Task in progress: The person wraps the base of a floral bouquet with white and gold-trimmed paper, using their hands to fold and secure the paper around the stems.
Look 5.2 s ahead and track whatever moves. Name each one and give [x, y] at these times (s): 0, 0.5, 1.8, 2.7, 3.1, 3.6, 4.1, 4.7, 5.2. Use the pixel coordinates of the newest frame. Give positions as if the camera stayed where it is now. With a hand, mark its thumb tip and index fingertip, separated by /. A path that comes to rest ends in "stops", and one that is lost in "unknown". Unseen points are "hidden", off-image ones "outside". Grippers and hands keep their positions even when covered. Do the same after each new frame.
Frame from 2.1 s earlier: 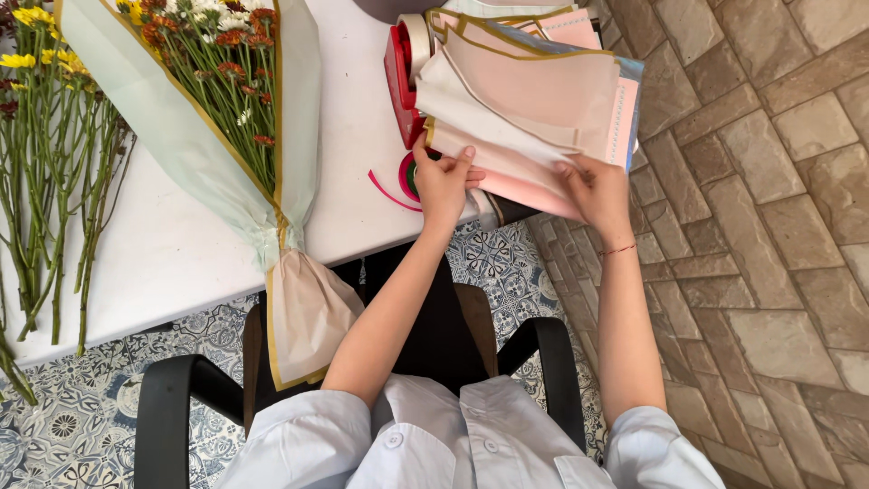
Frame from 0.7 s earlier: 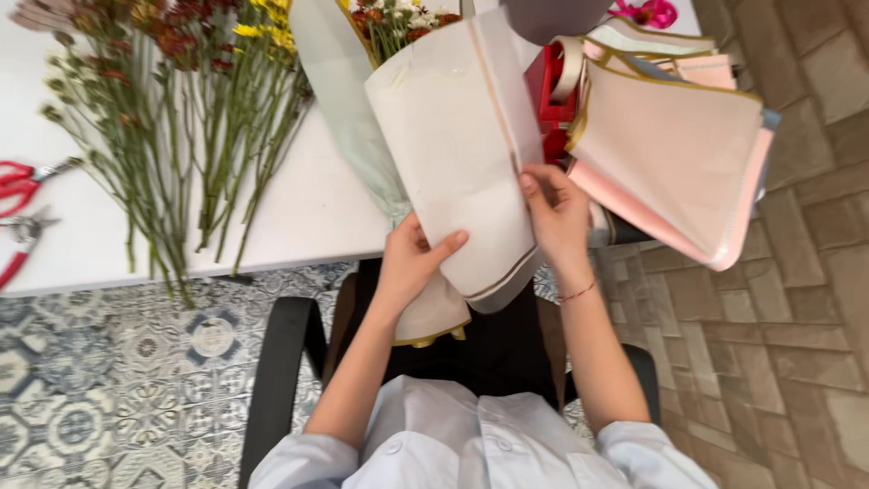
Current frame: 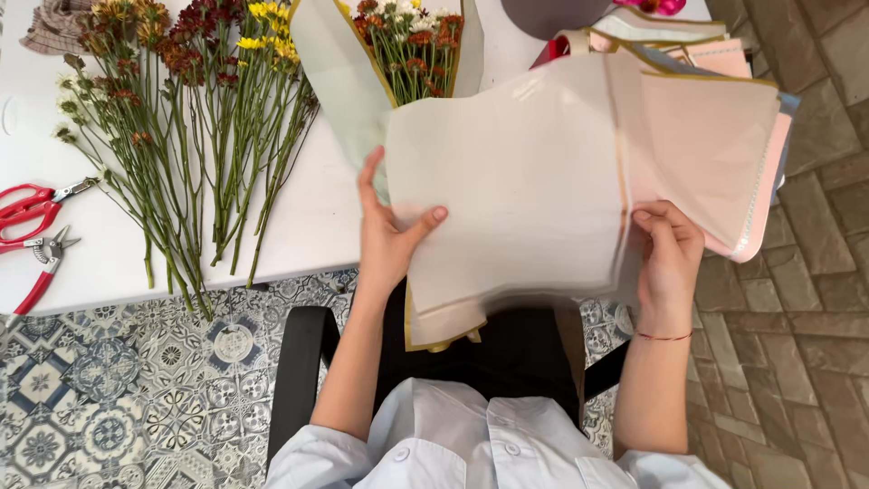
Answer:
white gold-trimmed paper sheet: [513, 193] [525, 245] [463, 267] [463, 256] [455, 250] [448, 244] [433, 235] [430, 237] [438, 222]
left hand: [447, 210]/[374, 145] [409, 255]/[411, 248] [346, 227]/[359, 263] [355, 220]/[357, 220] [383, 235]/[371, 217] [392, 250]/[366, 209] [388, 231]/[359, 192] [377, 224]/[344, 195] [347, 244]/[312, 223]
right hand: [641, 213]/[638, 214] [695, 218]/[671, 207] [576, 181]/[585, 206] [532, 183]/[543, 184] [549, 178]/[549, 164] [517, 171]/[532, 161] [432, 239]/[446, 214] [451, 209]/[461, 200] [474, 197]/[478, 194]

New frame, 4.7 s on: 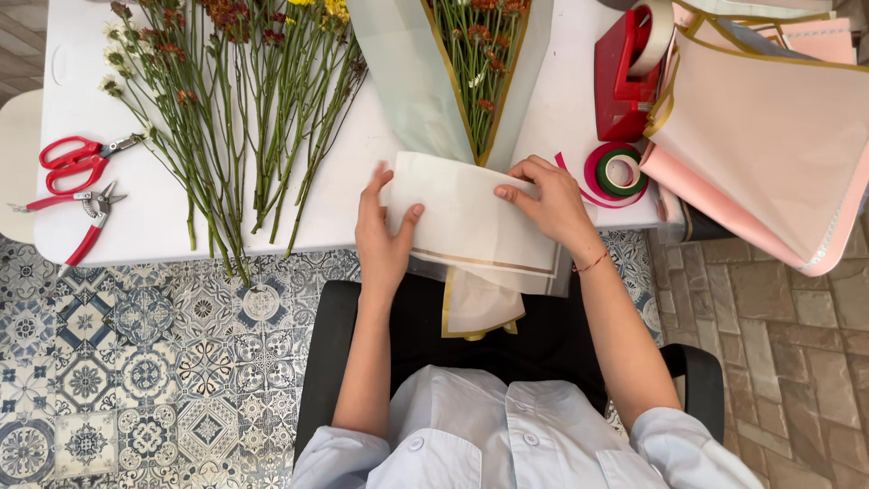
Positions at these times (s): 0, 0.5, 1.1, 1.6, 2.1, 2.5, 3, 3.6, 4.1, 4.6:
white gold-trimmed paper sheet: [472, 221] [482, 206] [477, 181] [466, 183] [487, 209] [501, 269] [476, 208] [472, 211] [481, 208] [493, 209]
left hand: [419, 204]/[387, 171] [386, 223]/[351, 199] [431, 232]/[419, 211] [427, 233]/[431, 243] [441, 234]/[386, 201] [431, 228]/[424, 201] [401, 181]/[397, 194] [412, 178]/[412, 158] [454, 211]/[427, 196] [487, 185]/[491, 192]
right hand: [496, 192]/[507, 184] [524, 182]/[528, 179] [541, 197]/[543, 197] [539, 187]/[536, 192] [542, 186]/[545, 189] [517, 227]/[514, 223] [515, 180]/[531, 135] [442, 227]/[494, 172] [465, 213]/[485, 174] [475, 217]/[494, 172]

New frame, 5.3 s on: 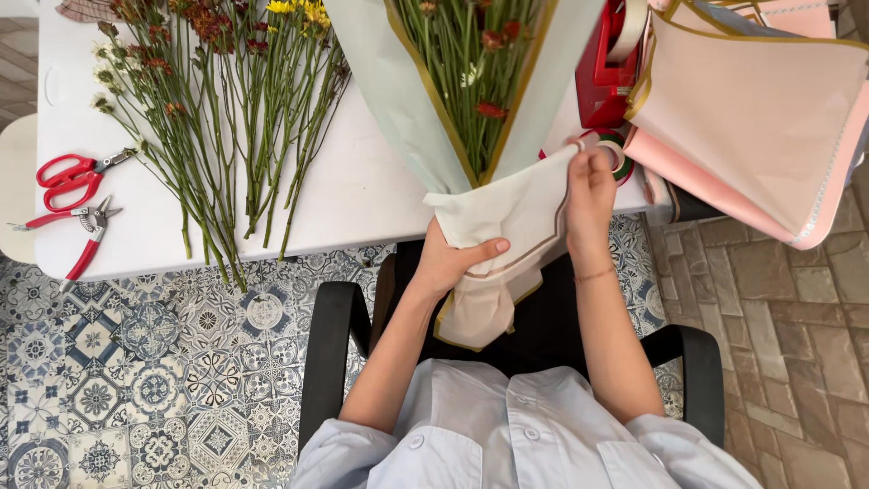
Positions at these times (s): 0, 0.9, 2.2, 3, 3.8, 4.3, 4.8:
white gold-trimmed paper sheet: [500, 217] [496, 223] [498, 251] [502, 255] [485, 253] [484, 256] [485, 245]
flower bouquet in pale green wrap: [468, 88] [438, 115] [488, 169] [513, 151] [485, 123] [475, 122] [460, 123]
left hand: [520, 250]/[486, 191] [509, 256]/[478, 202] [514, 259]/[454, 189] [527, 280]/[415, 202] [465, 212]/[457, 190] [445, 230]/[442, 211] [448, 246]/[451, 242]
right hand: [583, 146]/[568, 151] [517, 242]/[547, 197] [503, 252]/[511, 191] [513, 252]/[519, 202] [490, 249]/[494, 211] [473, 262]/[484, 220] [470, 248]/[481, 221]

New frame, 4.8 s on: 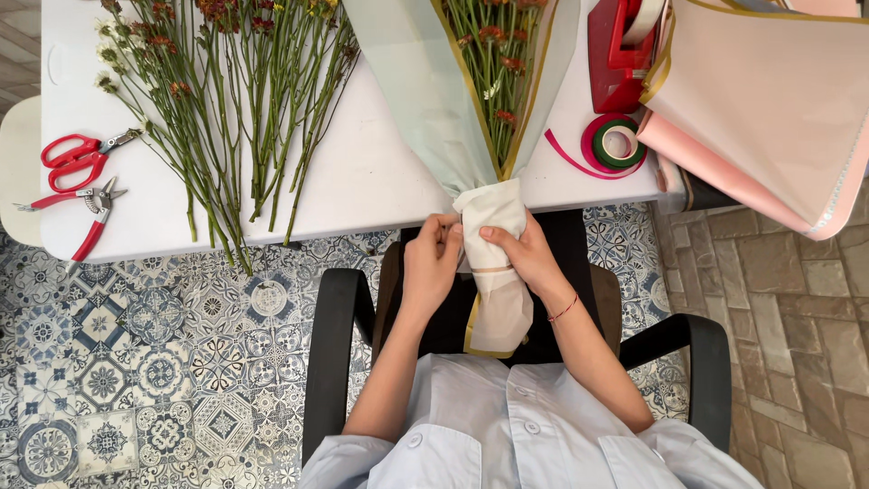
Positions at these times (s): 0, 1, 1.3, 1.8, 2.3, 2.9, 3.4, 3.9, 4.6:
white gold-trimmed paper sheet: [492, 228] [487, 233] [488, 232] [492, 230] [501, 198] [502, 214] [493, 237] [492, 255] [481, 244]
flower bouquet in pale green wrap: [472, 88] [465, 94] [465, 94] [467, 92] [494, 64] [500, 58] [490, 73] [503, 85] [503, 83]
left hand: [454, 228]/[458, 225] [463, 252]/[472, 244] [476, 253]/[480, 250] [490, 227]/[472, 208] [514, 195]/[491, 153] [502, 202]/[487, 159] [486, 219]/[463, 171] [494, 241]/[456, 188] [453, 202]/[379, 183]
right hand: [477, 231]/[487, 204] [471, 230]/[487, 206] [473, 234]/[488, 207] [476, 233]/[487, 204] [487, 199]/[511, 151] [575, 124]/[552, 106] [525, 205]/[516, 171] [506, 221]/[507, 173] [505, 206]/[518, 158]

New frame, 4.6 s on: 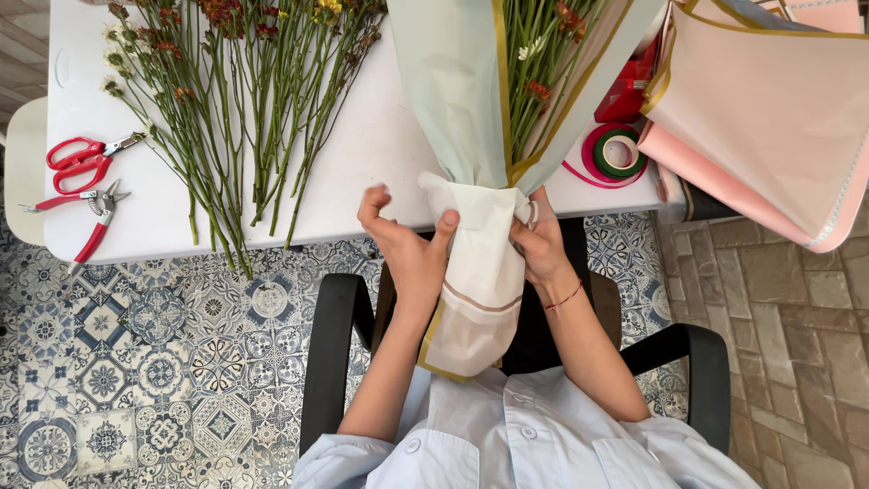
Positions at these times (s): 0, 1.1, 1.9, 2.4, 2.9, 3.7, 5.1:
white gold-trimmed paper sheet: [482, 251] [478, 130] [501, 183] [494, 192] [489, 211] [502, 199] [497, 171]
flower bouquet in pale green wrap: [505, 92] [476, 57] [496, 77] [485, 87] [486, 91] [507, 97] [501, 78]
left hand: [455, 210]/[381, 190] [497, 136]/[474, 91] [528, 198]/[511, 141] [536, 200]/[499, 145] [497, 215]/[491, 162] [488, 186]/[493, 133] [494, 175]/[492, 141]
right hand: [507, 214]/[520, 166] [500, 88]/[501, 66] [567, 93]/[565, 137] [505, 214]/[542, 157] [523, 207]/[532, 163] [515, 194]/[507, 144] [492, 170]/[510, 120]

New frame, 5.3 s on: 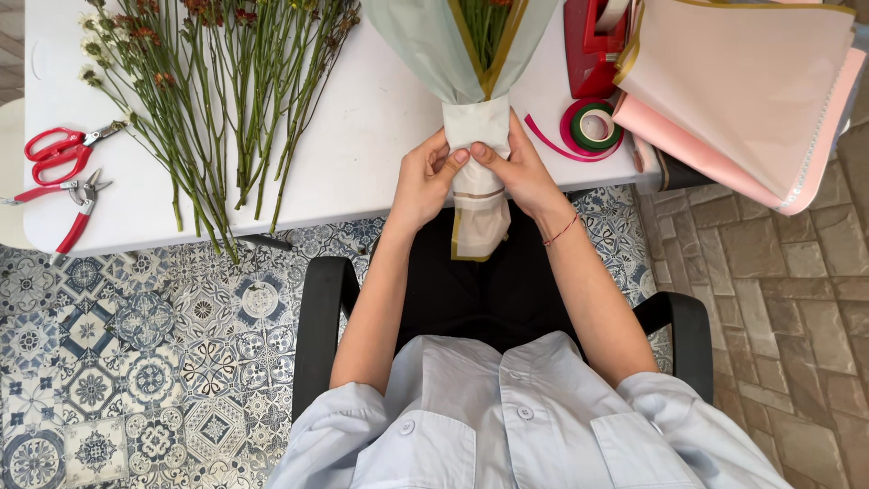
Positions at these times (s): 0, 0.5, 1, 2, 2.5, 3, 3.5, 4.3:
white gold-trimmed paper sheet: [477, 147] [467, 171] [467, 182] stops
flower bouquet in pale green wrap: [472, 49] [457, 48] [446, 50] [448, 68] [446, 63] stops
strip of clear tape: hidden hidden hidden hidden hidden [618, 19] [620, 24] [624, 42]
left hand: [472, 150]/[469, 116] [465, 170]/[459, 142] [460, 177]/[455, 161] [453, 183]/[443, 170] [454, 183]/[452, 172] stops
right hand: [471, 143]/[488, 94] [463, 166]/[474, 123] [458, 185]/[465, 150] [540, 122]/[543, 108] [612, 33]/[642, 57] [625, 21]/[635, 27] [624, 28]/[631, 43] [650, 52]/[645, 59]

